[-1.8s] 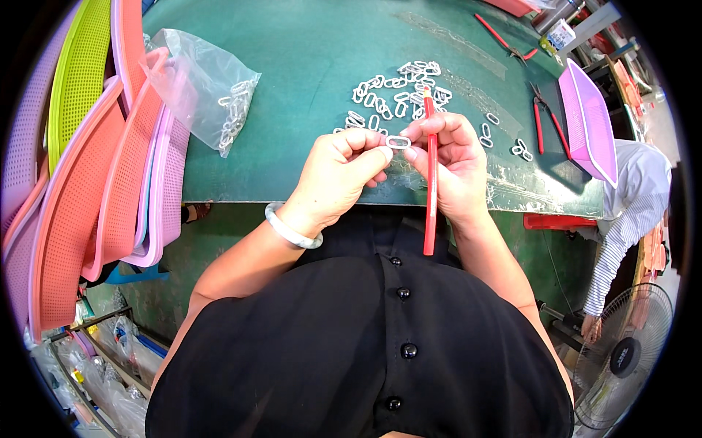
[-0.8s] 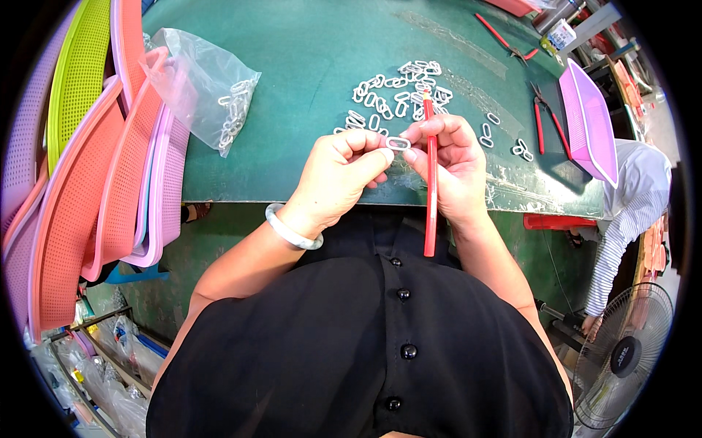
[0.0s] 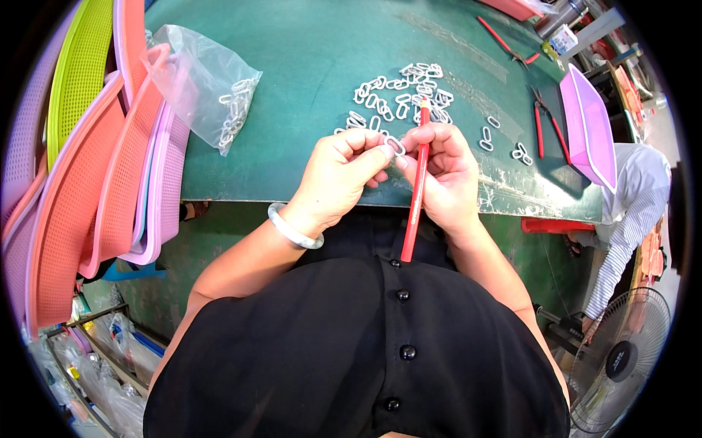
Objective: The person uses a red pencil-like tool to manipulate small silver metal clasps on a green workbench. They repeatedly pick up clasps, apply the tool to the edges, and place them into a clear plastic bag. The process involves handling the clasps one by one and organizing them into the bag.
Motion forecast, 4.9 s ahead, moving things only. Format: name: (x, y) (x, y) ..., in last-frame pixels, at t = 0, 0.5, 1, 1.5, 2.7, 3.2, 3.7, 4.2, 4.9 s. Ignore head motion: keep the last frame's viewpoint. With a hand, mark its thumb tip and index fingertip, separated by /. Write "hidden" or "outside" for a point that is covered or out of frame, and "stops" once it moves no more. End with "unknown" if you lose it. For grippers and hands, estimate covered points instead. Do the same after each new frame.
red pencil: (419, 181) (420, 181) (420, 179) (420, 179) (407, 181) (389, 178) (406, 179) (423, 184) (440, 184)
silver oval clasp: (395, 146) (393, 154) (392, 154) (393, 155) (391, 150) (375, 145) (381, 149) (390, 150) (375, 125)
left hand: (389, 148)/(395, 149) (390, 152)/(395, 158) (390, 153)/(397, 159) (390, 154)/(397, 161) (378, 149)/(385, 152) (364, 143)/(375, 141) (374, 151)/(381, 157) (386, 154)/(391, 160) (370, 128)/(377, 133)
right hand: (401, 163)/(414, 140) (400, 169)/(410, 140) (400, 171)/(411, 139) (400, 171)/(411, 140) (394, 163)/(404, 144) (383, 160)/(399, 138) (391, 165)/(399, 134) (404, 163)/(414, 140) (417, 162)/(421, 145)

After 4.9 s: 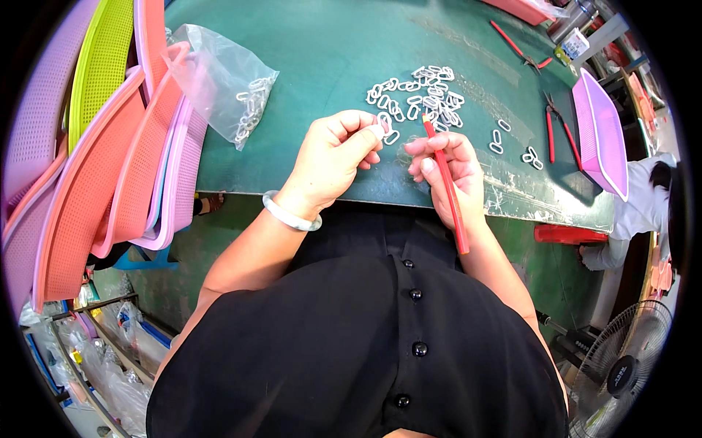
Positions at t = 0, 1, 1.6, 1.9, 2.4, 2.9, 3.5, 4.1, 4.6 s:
red pencil: (448, 184) (443, 187) (473, 157) (470, 150) (466, 145) stops
silver oval clasp: (384, 124) (386, 128) (393, 153) (395, 162) stops
left hand: (379, 127)/(387, 132) (381, 133)/(388, 138) (390, 156)/(394, 164) (392, 164)/(397, 172) (394, 167)/(397, 175) unknown
right hand: (426, 162)/(430, 145) (422, 166)/(424, 149) (466, 144)/(439, 127) (443, 149)/(438, 139) (435, 144)/(433, 141) stops

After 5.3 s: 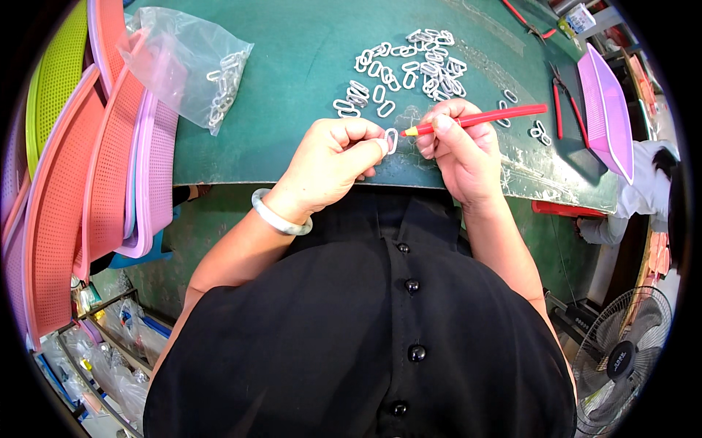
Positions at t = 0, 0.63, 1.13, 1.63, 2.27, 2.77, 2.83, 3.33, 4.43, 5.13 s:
red pencil: (475, 118) (478, 119) (477, 121) (477, 122) (462, 161) stops
silver oval clasp: (391, 140) (387, 131) (388, 128) (387, 122) (387, 115) (393, 120) stops
left hand: (388, 142)/(393, 150) (383, 136)/(390, 137) (382, 131)/(390, 135) unknown
right hand: (441, 116)/(436, 117) (453, 114)/(445, 114) (449, 118)/(442, 115) (447, 120)/(441, 116) (405, 144)/(414, 104) (406, 136)/(413, 104) stops

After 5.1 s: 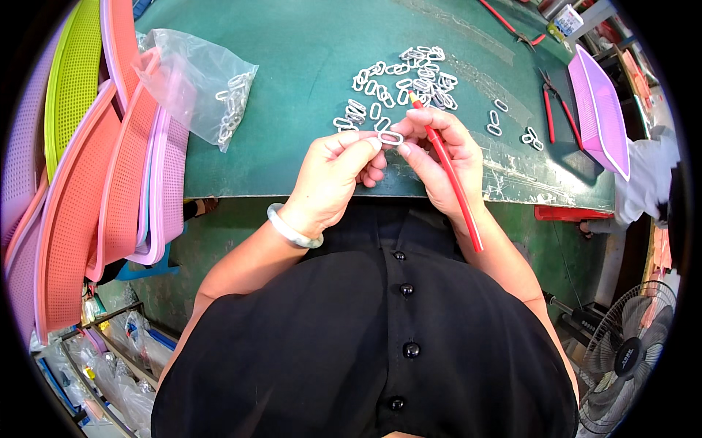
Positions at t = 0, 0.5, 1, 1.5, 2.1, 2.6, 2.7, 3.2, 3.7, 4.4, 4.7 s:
red pencil: (451, 171) (450, 172) (450, 170) (449, 171) (447, 180) (500, 157) (491, 151) (468, 148) (458, 136) (392, 159) (376, 127)
clear plastic bag: (201, 83) (201, 83) (201, 83) (201, 83) (201, 83) (201, 83) (201, 83) (201, 83) (201, 83) (221, 59) (250, 40)
small bunch of silver clasps: (231, 107) (231, 107) (231, 107) (231, 107) (231, 107) (231, 107) (231, 107) (231, 107) (231, 107) (250, 94) (255, 91)
large pile of silver clasps: (404, 82) (404, 82) (404, 82) (404, 82) (404, 82) (404, 82) (404, 82) (404, 82) (404, 82) (407, 78) (423, 71)
left hand: (374, 140)/(388, 145) (372, 139)/(386, 142) (374, 140)/(387, 143) (374, 141)/(388, 143) (377, 146)/(390, 147) (346, 134)/(354, 128) (340, 133)/(341, 118) (355, 125)/(357, 114) (267, 113)/(254, 101) (241, 114)/(235, 109) (241, 107)/(238, 103)
right hand: (404, 149)/(410, 116) (405, 149)/(409, 117) (407, 144)/(410, 112) (409, 143)/(409, 110) (416, 146)/(421, 115) (501, 140)/(504, 121) (499, 141)/(501, 121) (472, 129)/(478, 109) (446, 115)/(449, 95) (378, 146)/(371, 120) (362, 103)/(359, 96)

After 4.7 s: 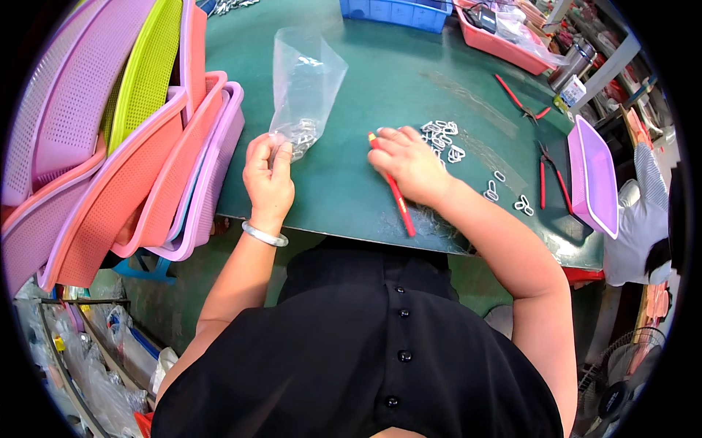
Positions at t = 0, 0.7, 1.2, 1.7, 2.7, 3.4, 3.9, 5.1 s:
red pencil: (393, 186) (372, 207) (416, 198) (426, 129) (432, 59) (483, 144) (413, 143) (360, 119)
clear plastic bag: (304, 92) (311, 135) (340, 164) (373, 127) (302, 128) (299, 125) (300, 124) (311, 126)
small bunch of silver clasps: (299, 137) (344, 179) (391, 175) (362, 155) (370, 162) stops
large pile of silver clasps: (437, 145) (419, 136) stops
left hand: (286, 148)/(284, 143) (324, 164)/(334, 159) (278, 146)/(279, 136) (321, 133)/(333, 123) (270, 145)/(273, 142) (291, 155)/(301, 126) (321, 106)/(318, 90) (353, 206)/(365, 193)
right hand: (384, 165)/(383, 158) (367, 193)/(363, 176) (415, 164)/(402, 153) (414, 92)/(398, 81) (407, 46)/(407, 36) (465, 122)/(463, 105) (407, 124)/(399, 112) (363, 99)/(350, 92)

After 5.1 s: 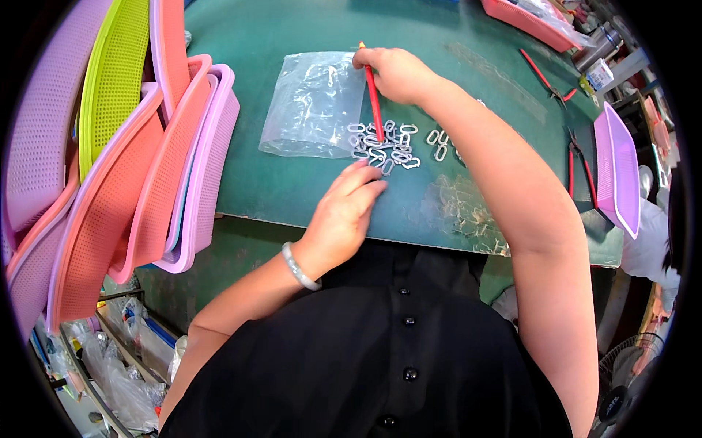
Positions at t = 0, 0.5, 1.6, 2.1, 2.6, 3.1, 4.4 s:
red pencil: (373, 95) (304, 192) (485, 104) (486, 228) (464, 223) (470, 220) (463, 219)
silver oval clasp: hidden hidden (380, 181) (385, 185) (409, 198) (423, 189) (419, 185)
left hand: (369, 199)/(382, 184) (413, 207)/(431, 188) (366, 190)/(370, 166) (373, 186)/(379, 176) (401, 194)/(402, 200) (403, 185)/(411, 193) (406, 186)/(412, 189)
right hand: (375, 73)/(359, 65) (437, 205)/(444, 199) (508, 161)/(521, 163) (454, 197)/(451, 182) (432, 203)/(429, 179) (430, 199)/(439, 171) (425, 196)/(435, 168)

